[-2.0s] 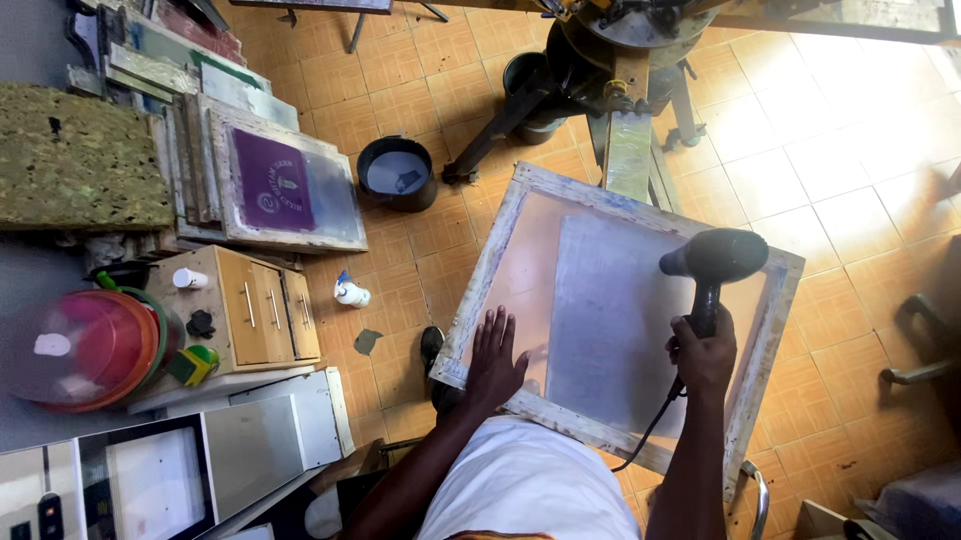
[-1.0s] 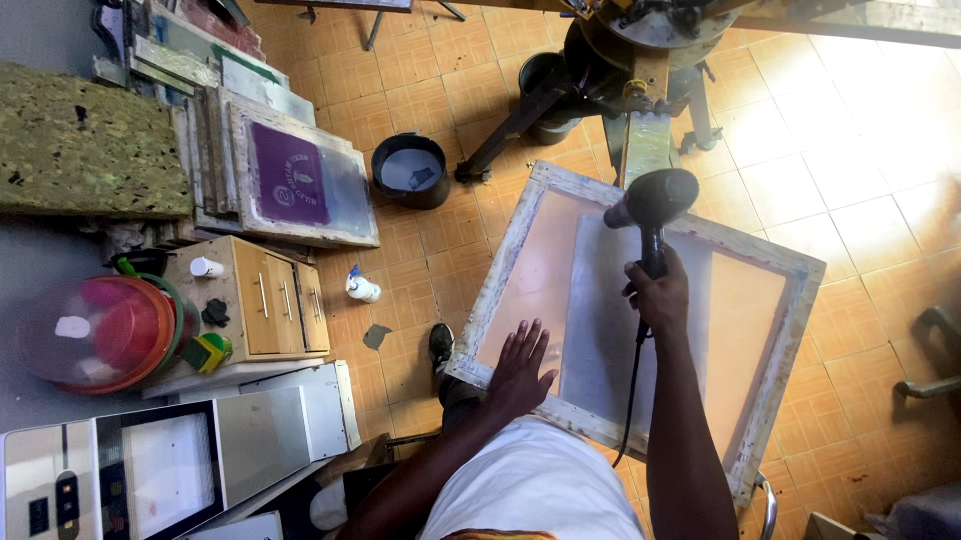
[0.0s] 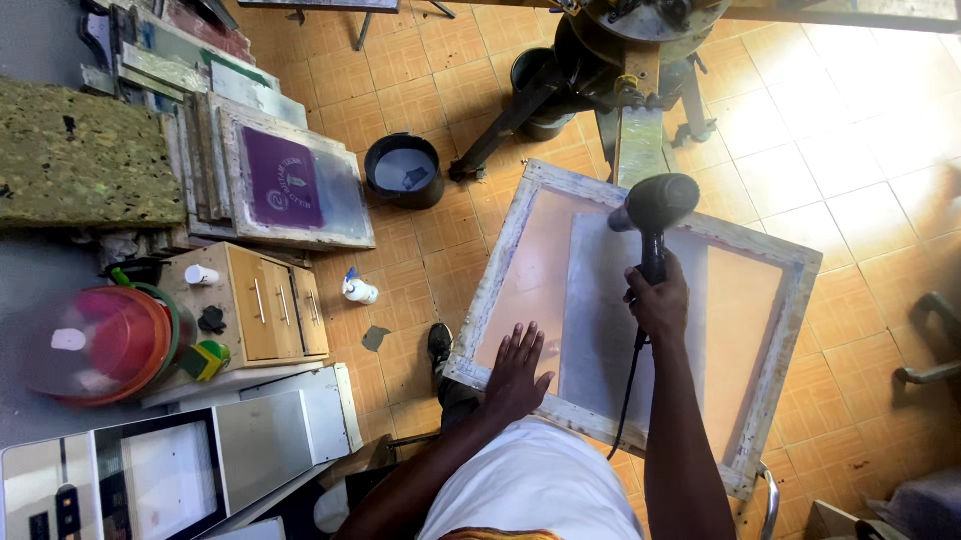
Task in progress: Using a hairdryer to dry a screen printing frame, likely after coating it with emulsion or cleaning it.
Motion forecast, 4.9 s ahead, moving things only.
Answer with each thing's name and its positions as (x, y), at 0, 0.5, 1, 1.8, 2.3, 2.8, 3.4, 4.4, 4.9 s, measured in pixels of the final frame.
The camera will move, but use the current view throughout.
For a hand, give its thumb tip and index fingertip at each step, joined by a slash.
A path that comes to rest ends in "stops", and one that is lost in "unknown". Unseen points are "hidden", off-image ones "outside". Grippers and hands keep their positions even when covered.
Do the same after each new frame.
black hairdryer: (655, 212) (635, 224) (646, 262) (627, 306) (740, 297) (712, 247) (647, 232) (730, 236) (640, 232)
left hand: (552, 374)/(542, 335) (548, 374)/(539, 335) (558, 365)/(541, 324) (561, 356)/(542, 315) (578, 352)/(566, 304) (572, 372)/(556, 321) (567, 376)/(551, 327) (561, 363)/(531, 320) (546, 359)/(515, 319)
right hand: (632, 270)/(650, 253) (614, 282)/(627, 270) (619, 314)/(634, 303) (615, 370)/(625, 347) (698, 347)/(719, 336) (674, 302)/(700, 291) (623, 288)/(637, 277) (691, 287)/(711, 280) (619, 288)/(631, 280)

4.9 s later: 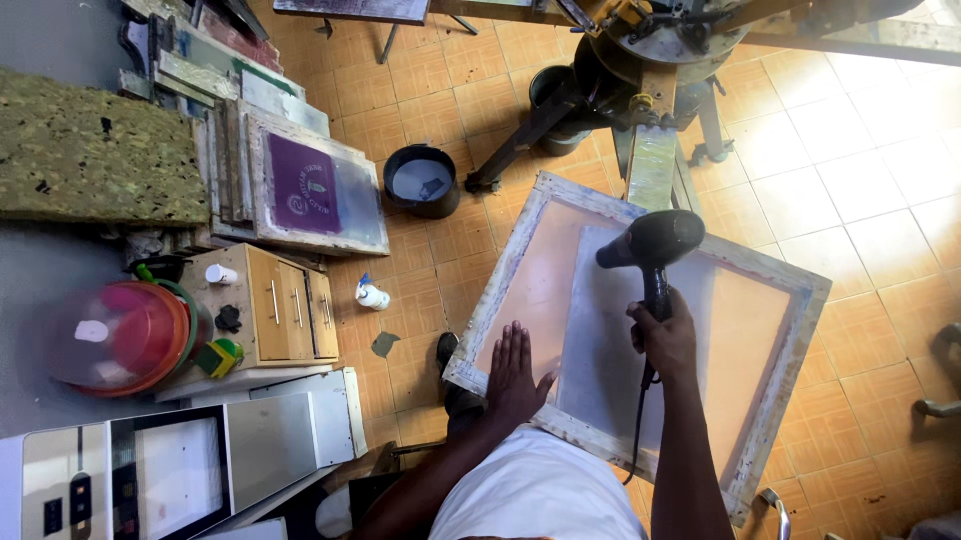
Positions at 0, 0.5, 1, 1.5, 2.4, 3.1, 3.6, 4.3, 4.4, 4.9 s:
black hairdryer: (655, 249) (644, 232) (585, 184) (560, 228) (509, 351) (597, 388) (676, 429) (800, 524) (794, 520) (659, 423)
left hand: (556, 371)/(527, 330) (538, 386)/(518, 343) (520, 389)/(496, 348) (508, 388)/(476, 348) (484, 398)/(457, 359) (539, 377)/(548, 356) (602, 399)/(609, 366) (619, 456)/(634, 404) (621, 455)/(632, 403) (586, 425)/(585, 373)
right hand: (632, 304)/(645, 296) (623, 286)/(635, 278) (574, 242)/(584, 233) (553, 288)/(565, 282) (523, 415)/(522, 382) (601, 462)/(607, 423) (648, 497)/(662, 476) outside outside (646, 495)/(655, 463)

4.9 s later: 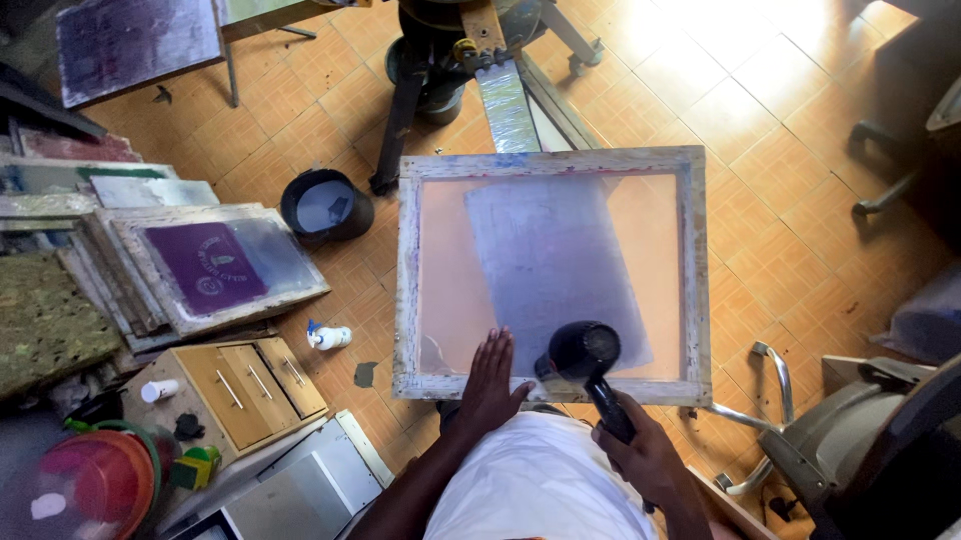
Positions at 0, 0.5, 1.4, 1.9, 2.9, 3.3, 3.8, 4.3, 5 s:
black hairdryer: (583, 359) (536, 341) (726, 367) (705, 301) (656, 251) (661, 247) (680, 216) (673, 176) (566, 171)
left hand: (533, 384)/(513, 337) (498, 382)/(459, 345) (565, 386)/(554, 337) (552, 388)/(542, 339) (543, 392)/(536, 342) stops
right hand: (592, 431)/(594, 396) (547, 411)/(547, 380) (689, 425)/(702, 429) (676, 361)/(687, 362) (636, 316)/(648, 309) (639, 314)/(651, 300) (656, 279)/(681, 254) (643, 239)/(662, 220) (556, 234)/(570, 215)

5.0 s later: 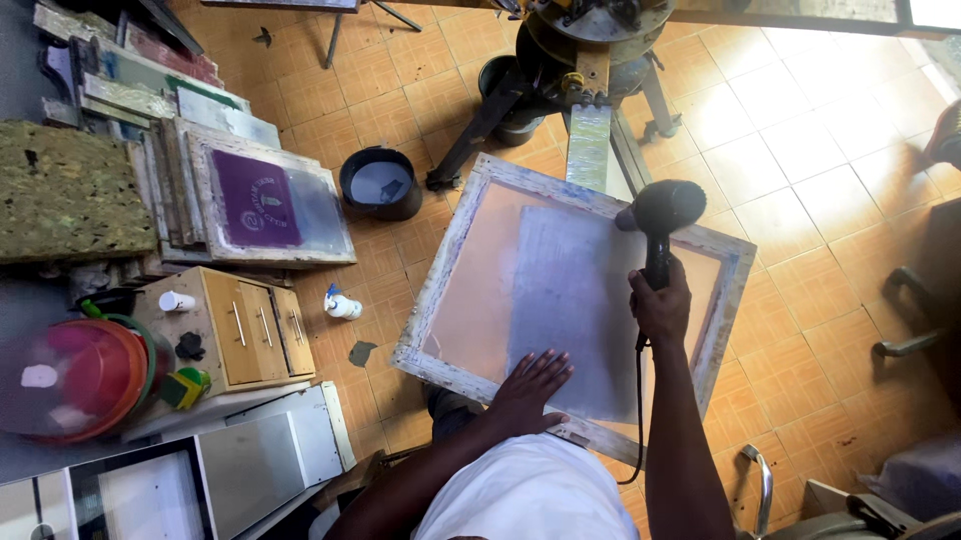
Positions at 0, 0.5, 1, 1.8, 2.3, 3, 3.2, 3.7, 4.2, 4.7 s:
black hairdryer: (662, 218) (618, 212) (605, 282) (746, 315) (763, 343) (736, 450) (692, 429) (582, 371) (498, 331) (533, 255)
left hand: (567, 420)/(572, 370) (559, 418)/(573, 380) (558, 371)/(534, 331) (578, 375)/(573, 324) (587, 411)/(584, 356) (587, 417)/(599, 374) (560, 410)/(564, 366) (499, 406)/(482, 360) (479, 397)/(442, 364) (516, 378)/(488, 342)
right hand: (634, 271)/(650, 258) (597, 268)/(609, 256) (591, 346)/(602, 331) (700, 366)/(716, 365) (719, 394)/(732, 398) (701, 510)/(712, 510) (669, 494)/(678, 489) (590, 442)/(592, 413) (516, 395)/(513, 366) (533, 321)/(539, 296)

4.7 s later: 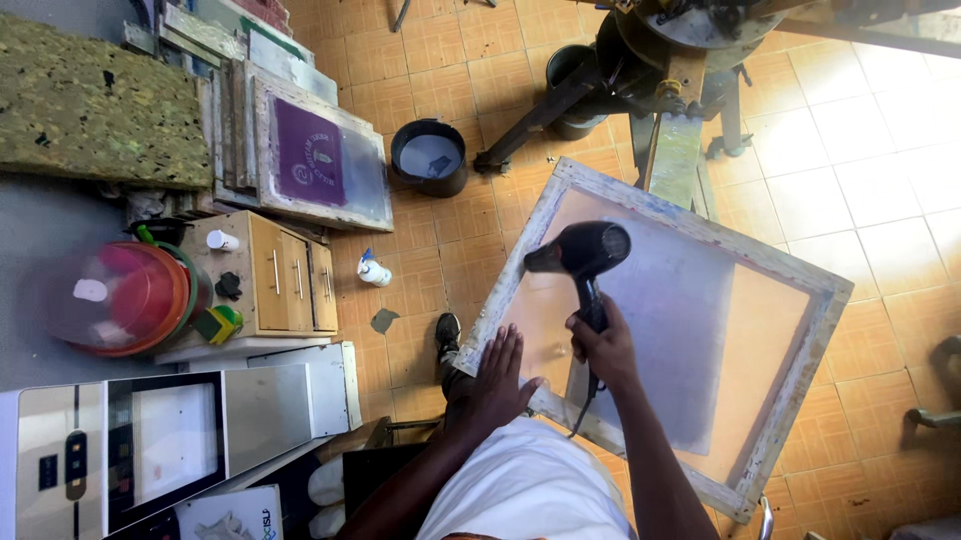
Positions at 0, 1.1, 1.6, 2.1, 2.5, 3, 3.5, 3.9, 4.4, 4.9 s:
black hairdryer: (584, 258) (591, 245) (577, 301) (628, 185) (623, 188) (724, 234) (816, 280) (897, 316) (833, 286) (704, 219)
left hand: (543, 377)/(521, 336) (518, 360)/(497, 322) (530, 344)/(506, 307) (556, 355)/(537, 314) (554, 351)/(534, 310) (551, 352)/(532, 310) (547, 350)/(532, 310) (544, 351)/(532, 309) (544, 353)/(531, 314) (541, 375)/(526, 333)
right hand: (572, 324)/(583, 300) (577, 309)/(589, 294) (573, 369)/(579, 345) (602, 244)/(614, 229) (605, 246)/(617, 228) (685, 287)/(705, 273) (762, 324)/(784, 316) (820, 346)/(840, 354) (766, 327)/(788, 324) (665, 270)/(683, 261)

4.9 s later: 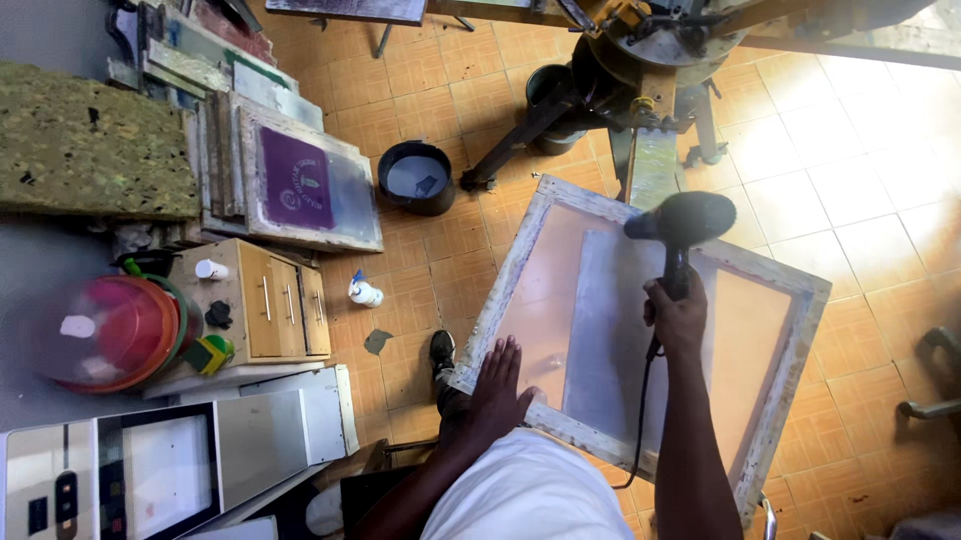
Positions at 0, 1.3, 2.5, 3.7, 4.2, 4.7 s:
black hairdryer: (683, 229) (593, 205) (651, 392) (717, 430) (691, 343) (619, 363)
left hand: (536, 389)/(519, 348) (534, 406)/(523, 360) (568, 389)/(563, 346) (603, 444)/(622, 398) (565, 442)/(584, 415) (534, 385)/(539, 370)
right hand: (650, 280)/(667, 270) (575, 265)/(587, 253) (636, 461)/(645, 445) (674, 483)/(683, 487) (648, 390)/(663, 387) (604, 426)/(611, 407)

